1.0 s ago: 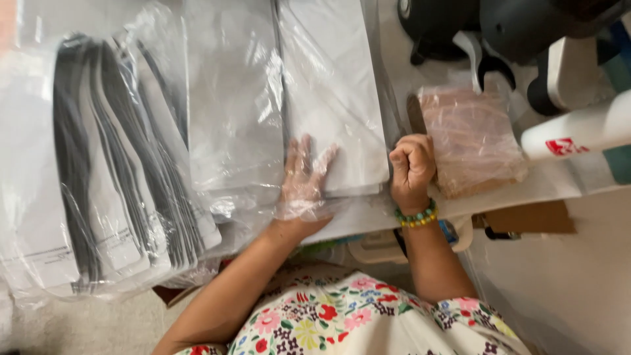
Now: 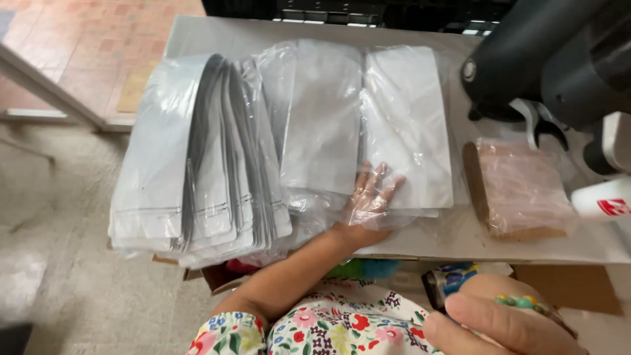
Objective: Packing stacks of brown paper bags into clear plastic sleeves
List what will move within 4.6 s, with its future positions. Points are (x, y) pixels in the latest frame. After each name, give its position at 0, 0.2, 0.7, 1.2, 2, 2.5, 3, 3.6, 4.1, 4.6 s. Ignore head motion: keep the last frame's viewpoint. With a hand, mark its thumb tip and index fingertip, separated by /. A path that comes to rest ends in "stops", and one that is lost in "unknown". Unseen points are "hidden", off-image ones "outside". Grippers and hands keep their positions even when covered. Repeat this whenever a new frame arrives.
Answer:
stack of white paper bags: (406, 130) (407, 130) (407, 128) (401, 128) (407, 122) (417, 122) (419, 119) (423, 115) (422, 118) (431, 119)
clear plastic sleeve: (361, 133) (361, 133) (364, 132) (360, 130) (365, 126) (365, 126) (365, 126) (365, 126) (369, 130) (374, 134)
left hand: (401, 215)/(401, 178) (406, 218)/(403, 183) (384, 229)/(365, 185) (380, 214)/(355, 185) (389, 198)/(361, 167) (390, 183)/(368, 159) (384, 181)/(367, 166) (401, 183)/(374, 154) (402, 173)/(394, 155) (417, 197)/(399, 162)
right hand: (455, 354)/(436, 316) (389, 249)/(410, 239) (407, 196)/(412, 200) (429, 163)/(441, 158) (441, 163)/(454, 151) (480, 172)/(471, 159) (478, 180)/(459, 166) (462, 189)/(481, 167) (411, 215)/(416, 215) (422, 218)/(425, 221)

